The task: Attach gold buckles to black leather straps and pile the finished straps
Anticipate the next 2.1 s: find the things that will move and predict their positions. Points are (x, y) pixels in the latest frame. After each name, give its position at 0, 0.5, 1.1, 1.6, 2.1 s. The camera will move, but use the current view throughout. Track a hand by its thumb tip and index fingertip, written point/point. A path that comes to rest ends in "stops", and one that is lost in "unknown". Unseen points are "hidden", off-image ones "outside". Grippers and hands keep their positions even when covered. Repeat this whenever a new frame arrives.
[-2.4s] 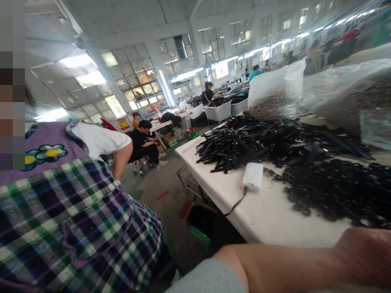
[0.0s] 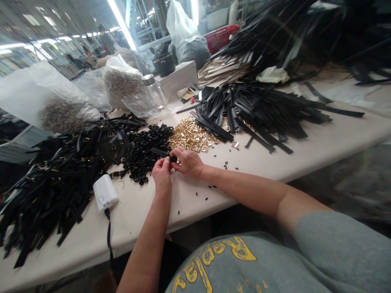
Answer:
right hand: (173, 162)/(172, 157) (173, 161)/(175, 157) (175, 160)/(174, 153) (175, 159)/(176, 162) (173, 163)/(173, 167)

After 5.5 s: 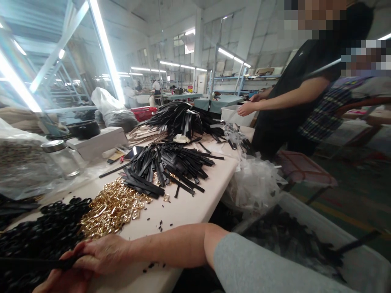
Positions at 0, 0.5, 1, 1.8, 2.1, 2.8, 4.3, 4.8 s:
black leather strap with gold buckle: (43, 264) (56, 254) (69, 245) (40, 259) (36, 265) (42, 255) (57, 243) (47, 255)

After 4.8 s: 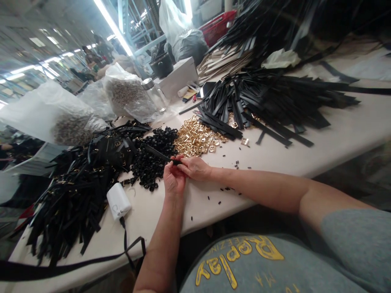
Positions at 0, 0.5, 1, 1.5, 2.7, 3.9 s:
black leather strap with gold buckle: (164, 157) (166, 155) (167, 153) (169, 148) (166, 155) hidden
right hand: (177, 166)/(179, 168) (176, 161)/(180, 171) (177, 157)/(180, 167) (179, 162)/(183, 169) (177, 165)/(185, 171) (179, 166)/(183, 170)

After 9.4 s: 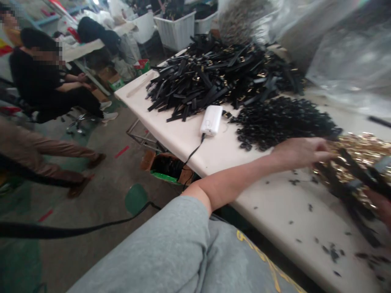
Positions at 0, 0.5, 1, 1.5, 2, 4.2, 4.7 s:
black leather strap: (360, 171) (345, 178) (324, 162) outside (348, 175) hidden hidden
left hand: (329, 155)/(325, 158) (357, 155)/(337, 150) (327, 137)/(314, 130) (382, 179)/(358, 170) (355, 161)/(331, 153) (376, 191)/outside (220, 217)/(218, 219)

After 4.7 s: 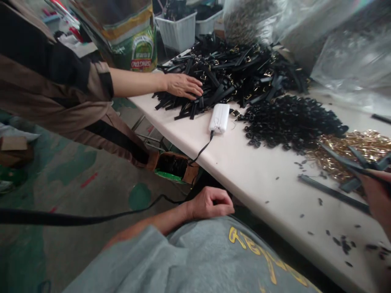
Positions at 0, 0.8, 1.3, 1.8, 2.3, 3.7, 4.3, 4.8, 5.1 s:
black leather strap: hidden (354, 176) (351, 178) (345, 177) (333, 175) (334, 177) (339, 181) (337, 179) (335, 179)
white power bank: (219, 118) (219, 118) (221, 118) (223, 120) (224, 126) stops
left hand: (233, 215)/(231, 218) (222, 142)/(215, 124) (227, 128)/(213, 108) (223, 134)/(215, 111) (184, 120)/(178, 115) (339, 168)/(324, 152) (314, 149)/(307, 143) (267, 137)/(266, 135) (268, 137)/(267, 136)

